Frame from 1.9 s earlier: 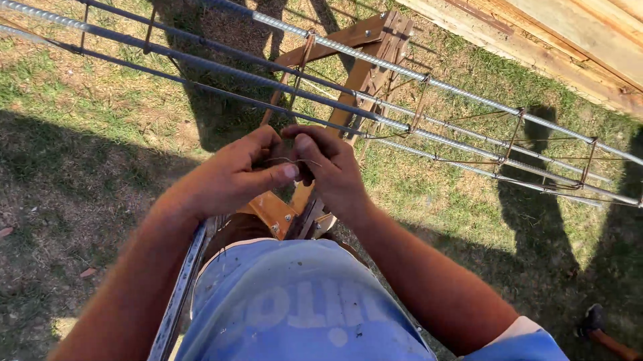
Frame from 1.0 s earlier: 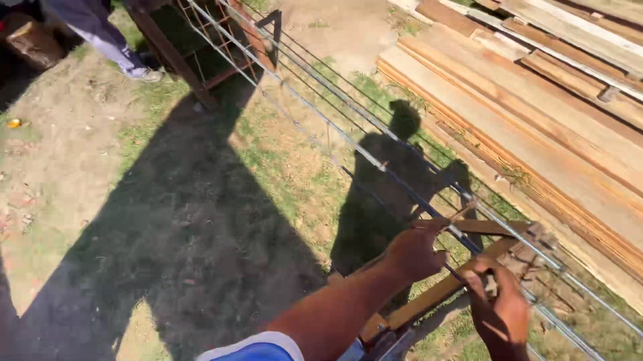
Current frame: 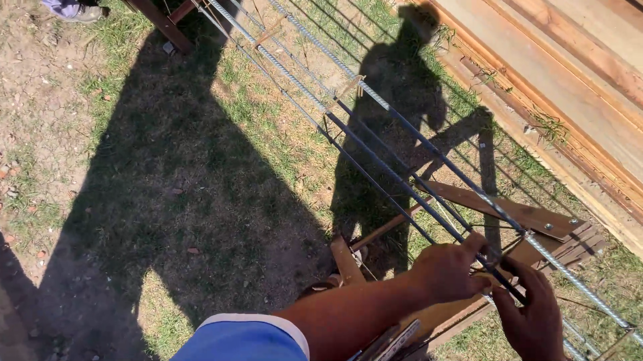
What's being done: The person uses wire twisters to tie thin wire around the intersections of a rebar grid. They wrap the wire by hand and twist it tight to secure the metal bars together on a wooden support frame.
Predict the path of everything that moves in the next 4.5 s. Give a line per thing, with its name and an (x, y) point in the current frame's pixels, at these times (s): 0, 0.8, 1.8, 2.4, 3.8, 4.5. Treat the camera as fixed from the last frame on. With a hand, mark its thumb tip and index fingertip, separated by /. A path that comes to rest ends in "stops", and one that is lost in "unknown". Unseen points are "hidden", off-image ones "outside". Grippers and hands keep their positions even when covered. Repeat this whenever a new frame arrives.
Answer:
thin tie wire: hidden outside (270, 209) (243, 150) (335, 123) (334, 126)
long steel wire-twisting pincers: (390, 343) outside (90, 260) (120, 229) (225, 217) (223, 213)
left hand: (487, 280)/(481, 250) outside (236, 210)/(256, 202) (242, 152)/(255, 141) (338, 124)/(340, 120) (332, 122)/(334, 127)
right hand: (497, 289)/(502, 261) outside (333, 208)/(315, 202) (329, 110)/(340, 122) (336, 110)/(338, 137) (336, 114)/(340, 138)

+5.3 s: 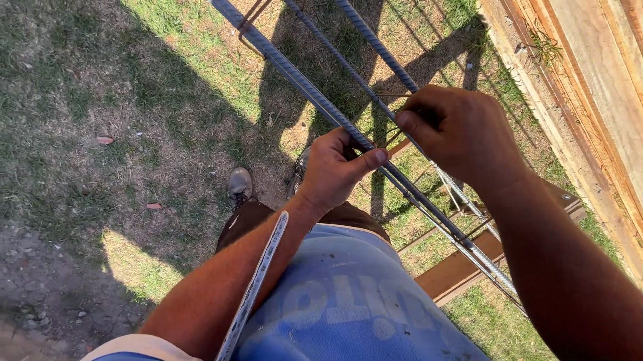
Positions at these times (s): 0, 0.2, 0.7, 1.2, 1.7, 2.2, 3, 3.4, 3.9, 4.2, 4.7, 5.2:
thin tie wire: (388, 138) (385, 146) (377, 151) (389, 139) (389, 157) (331, 208) (329, 199) (334, 197) (336, 195) (330, 203) stops
long steel wire-twisting pincers: (255, 285) (251, 286) (247, 286) (245, 290) (237, 285) (223, 288) (232, 300) (240, 301) stops
left hand: (386, 150)/(372, 153) (385, 150)/(371, 153) (385, 152)/(371, 153) (387, 157)/(368, 152) (376, 161)/(367, 154) (372, 158)/(368, 158) (366, 122)/(364, 139) (368, 126)/(368, 139) (363, 126)/(366, 145) (361, 127)/(360, 143) (364, 128)/(363, 142) (370, 129)/(369, 143)
right hand: (397, 117)/(410, 115) (388, 124)/(409, 130) (377, 138)/(393, 147) (398, 122)/(420, 120) (398, 147)/(410, 175) (361, 199)/(357, 223) (355, 160)/(361, 168) (362, 151)/(371, 160) (371, 145)/(375, 153) (361, 128)/(365, 136) stops

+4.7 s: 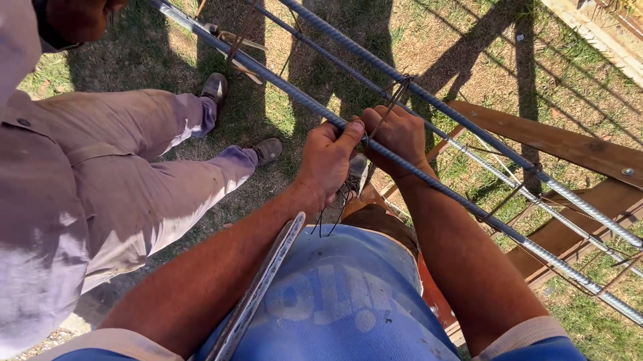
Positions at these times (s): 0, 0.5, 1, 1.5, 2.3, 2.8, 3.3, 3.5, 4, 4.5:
thin tie wire: (340, 199) (341, 200) (338, 201) (335, 200) (339, 194) (337, 188) (335, 193) (334, 193) (328, 199) (319, 198)
long steel wire-twisting pincers: (259, 287) (259, 285) (254, 285) (252, 284) (250, 278) (248, 276) (255, 283) (266, 288) (254, 291) (262, 294)
left hand: (357, 124)/(363, 136) (361, 123)/(367, 136) (362, 125)/(366, 139) (359, 127)/(362, 142) (360, 131)/(365, 147) (361, 130)/(364, 147) (361, 129)/(365, 147) (364, 127)/(368, 147) (355, 140)/(357, 153) (350, 142)/(354, 153)
right hand: (359, 122)/(367, 128) (362, 123)/(364, 127) (361, 115)/(362, 104) (370, 195)/(371, 168) (381, 121)/(386, 121) (378, 132)/(373, 136) (374, 137)/(384, 144) (377, 133)/(382, 156) (380, 130)/(376, 146) (363, 137)/(354, 148)

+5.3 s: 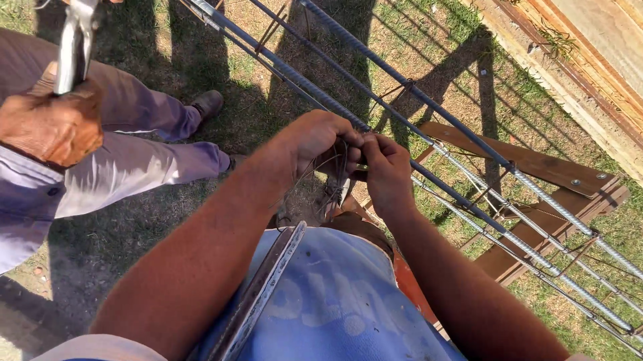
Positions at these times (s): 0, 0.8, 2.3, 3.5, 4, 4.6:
thin tie wire: (332, 165) (410, 196) (408, 189) hidden (407, 223) (407, 223)
long steel wire-twisting pincers: (259, 291) (300, 317) (259, 319) (390, 151) (321, 219) (292, 200)
left hand: (358, 137)/(360, 147) (405, 157)/(398, 160) (364, 145)/(373, 122) (320, 177)/(339, 176) (268, 277)/(307, 253) (293, 233)/(272, 225)
right hand: (363, 137)/(353, 146) (364, 138)/(348, 136) (251, 332)/(251, 312) (360, 189)/(352, 171) (331, 212)/(321, 177) (335, 167)/(312, 164)

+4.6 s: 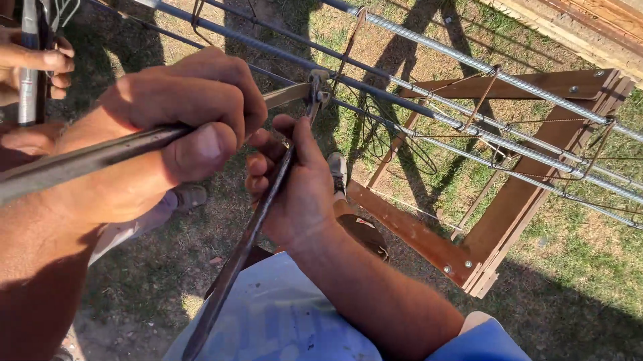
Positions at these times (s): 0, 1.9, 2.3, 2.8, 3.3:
thin tie wire: (397, 140) (397, 140) (397, 140) (331, 101) (256, 56)
long steel wire-twisting pincers: (256, 150) (239, 144) (245, 135) (255, 226) (268, 147)
left hand: (227, 137)/(225, 166) (140, 185)/(140, 129) (172, 168)/(210, 146) (275, 323)/(291, 256) (226, 206)/(246, 184)
right hand: (305, 118)/(279, 121) (307, 82)/(280, 82) (318, 82)/(284, 94) (303, 187)/(300, 98) (269, 100)/(275, 122)

